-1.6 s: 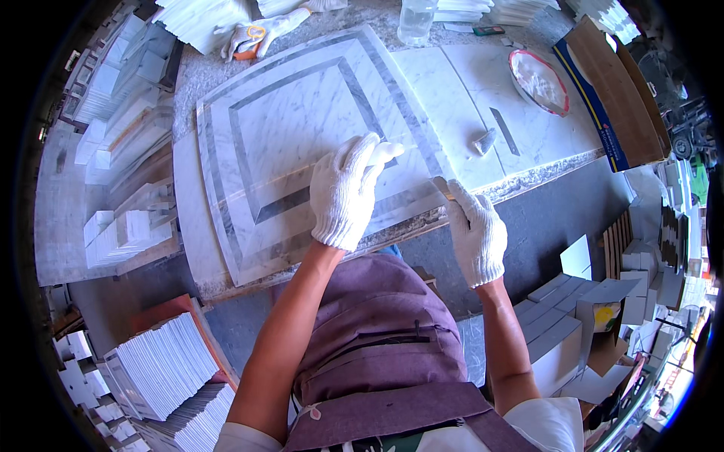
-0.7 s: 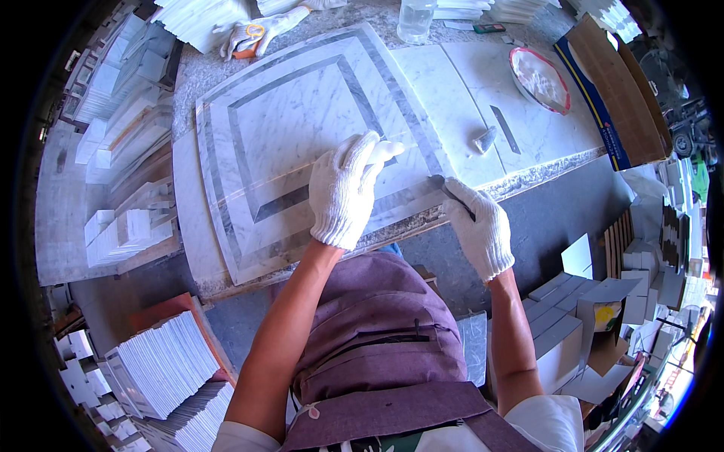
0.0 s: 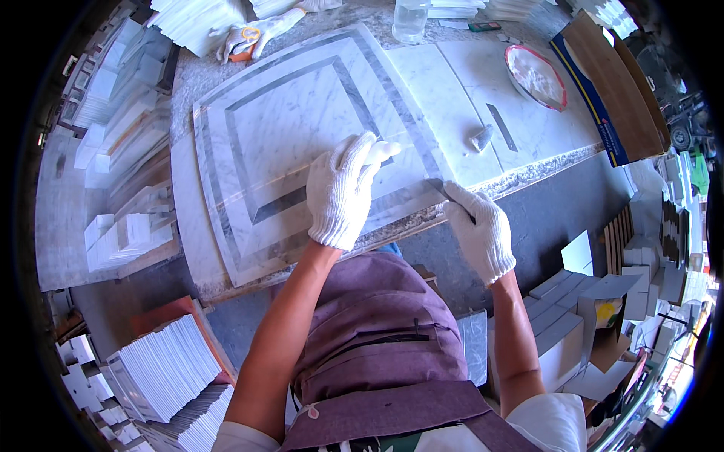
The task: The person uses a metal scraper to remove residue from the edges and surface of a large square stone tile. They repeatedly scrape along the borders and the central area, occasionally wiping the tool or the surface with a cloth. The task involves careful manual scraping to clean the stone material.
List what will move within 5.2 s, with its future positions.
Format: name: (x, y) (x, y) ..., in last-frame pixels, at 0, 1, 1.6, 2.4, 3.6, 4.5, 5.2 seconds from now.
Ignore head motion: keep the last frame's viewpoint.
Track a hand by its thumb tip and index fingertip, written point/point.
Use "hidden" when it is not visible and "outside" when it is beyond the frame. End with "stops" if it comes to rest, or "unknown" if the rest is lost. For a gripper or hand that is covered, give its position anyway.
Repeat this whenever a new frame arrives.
metal scraper blade: (445, 192) (439, 226) (442, 187) (440, 187) (436, 197) (439, 233) (441, 231)
small white squeeze bottle: (382, 151) (387, 156) (386, 157) (387, 156) (388, 159) (394, 167) (397, 168)
left hand: (374, 163)/(369, 136) (377, 169)/(377, 138) (373, 172)/(378, 139) (373, 169)/(376, 139) (374, 167)/(376, 140) (373, 171)/(389, 150) (377, 175)/(391, 148)
right hand: (452, 204)/(450, 185) (444, 244)/(443, 223) (455, 201)/(449, 183) (454, 197)/(446, 181) (442, 218)/(443, 196) (437, 256)/(443, 232) (439, 254)/(447, 230)

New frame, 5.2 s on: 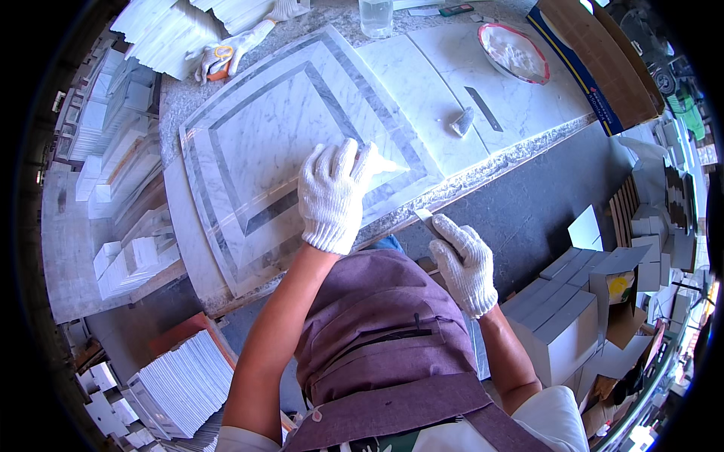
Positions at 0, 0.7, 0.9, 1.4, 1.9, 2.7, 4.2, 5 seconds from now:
metal scraper blade: (431, 223) (432, 221) (432, 220) (432, 220) (433, 218) (386, 246) (524, 80) (509, 62)
small white squeeze bottle: (378, 164) (379, 164) (378, 164) (373, 161) (368, 157) (189, 218) (187, 220) (180, 223)
right hand: (431, 246)/(436, 220) (430, 246)/(436, 221) (431, 245)/(437, 220) (430, 243)/(436, 220) (440, 244)/(440, 217) (388, 250)/(382, 251) (532, 94)/(531, 83) (511, 66)/(506, 63)

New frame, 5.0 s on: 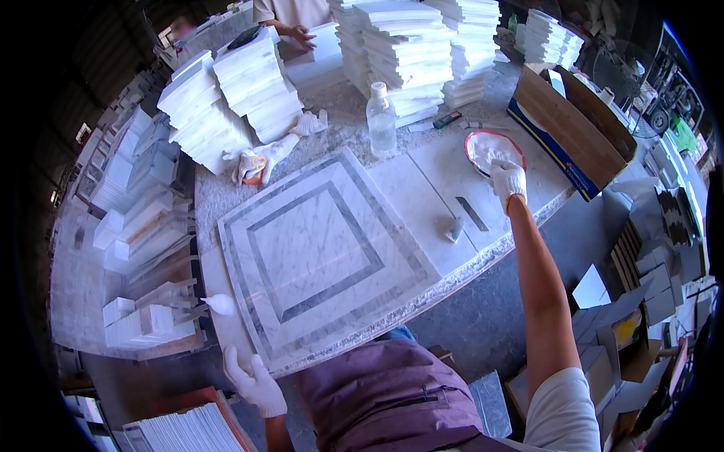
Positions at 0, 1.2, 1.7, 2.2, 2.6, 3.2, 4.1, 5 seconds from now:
metal scraper blade: (493, 162) (435, 273) (467, 271) (507, 276) (497, 276) (421, 255) (395, 264) (398, 267)
left hand: (253, 360)/(230, 349) (376, 316)/(371, 303) (418, 293)/(406, 264) (431, 305)/(434, 268) (462, 363)/(473, 336) (431, 330)/(429, 306) (390, 314)/(386, 297) (391, 314)/(387, 297)
right hand: (495, 165)/(492, 163) (448, 282)/(446, 271) (478, 289)/(469, 272) (509, 297)/(499, 291) (505, 295)/(495, 298) (445, 266)/(437, 253) (421, 265)/(412, 256) (423, 266)/(412, 259)

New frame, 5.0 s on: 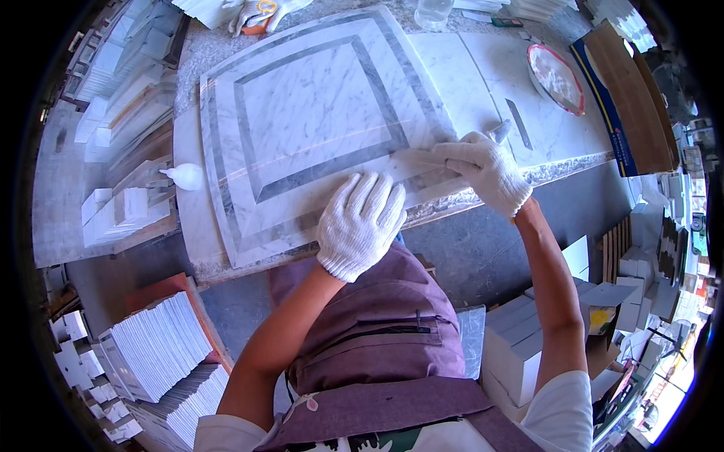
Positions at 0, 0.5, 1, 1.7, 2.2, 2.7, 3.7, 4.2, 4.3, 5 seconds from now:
metal scraper blade: (420, 156) (433, 149) (420, 159) (422, 152) (415, 158) (412, 162) (401, 189) (440, 203) (469, 195) (492, 203)
right hand: (451, 164)/(440, 151) (457, 170)/(451, 155) (449, 180)/(444, 162) (451, 162)/(441, 149) (446, 160)/(432, 149) (442, 163)/(430, 153) (429, 229)/(426, 203) (457, 229)/(456, 211) (479, 224)/(478, 210) (506, 222)/(499, 211)

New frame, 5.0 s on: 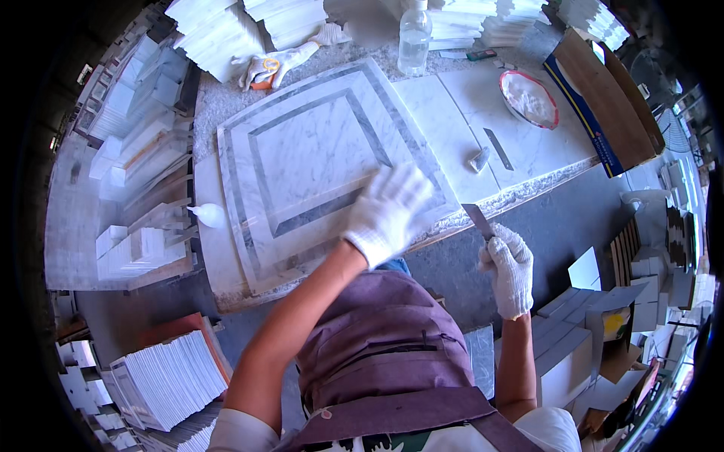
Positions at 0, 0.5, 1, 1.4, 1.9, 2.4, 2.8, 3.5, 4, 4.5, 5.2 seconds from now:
metal scraper blade: (480, 223) (411, 187) (412, 194) (412, 195) (411, 196) (410, 195) (410, 193) (410, 192) (412, 193) (413, 192) (423, 186)
left hand: (433, 230)/(433, 191) (384, 204)/(369, 170) (397, 195)/(391, 187) (399, 198)/(388, 192) (395, 197)/(384, 193) (394, 195)/(382, 193) (394, 195)/(382, 193) (394, 192)/(384, 192) (397, 193)/(386, 191) (397, 192)/(388, 190) (409, 183)/(400, 180)
right hand: (493, 238)/(487, 229) (444, 193)/(437, 184) (436, 189)/(430, 183) (435, 186)/(426, 182) (432, 187)/(425, 184) (431, 187)/(424, 182) (431, 187)/(424, 181) (430, 186)/(424, 181) (433, 187)/(427, 181) (435, 189)/(427, 182) (446, 184)/(435, 177)

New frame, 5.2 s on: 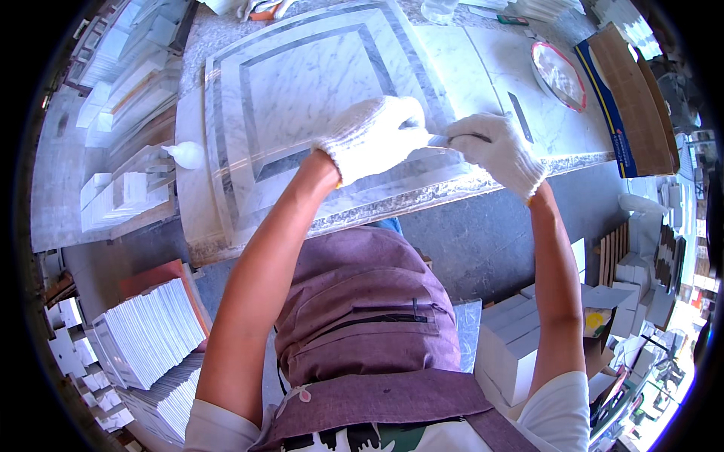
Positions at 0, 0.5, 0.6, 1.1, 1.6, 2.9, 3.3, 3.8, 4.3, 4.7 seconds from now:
metal scraper blade: (436, 141) (463, 144) (444, 136) (434, 135) (429, 135) (397, 229) (473, 223) (475, 165) (411, 141) (412, 146)
left hand: (421, 135)/(410, 130) (444, 250)/(453, 230) (408, 200)/(411, 178) (387, 185)/(390, 167) (387, 184)/(389, 167) (410, 243)/(408, 235) (431, 227)/(442, 188) (424, 183)/(425, 158) (386, 155)/(373, 120) (399, 156)/(391, 130)
right hand: (463, 143)/(450, 133) (484, 172)/(479, 166) (473, 163)/(469, 154) (460, 160)/(454, 148) (456, 157)/(451, 146) (411, 260)/(412, 233) (475, 243)/(472, 234) (484, 195)/(479, 180) (453, 146)/(441, 135) (447, 148)/(436, 138)

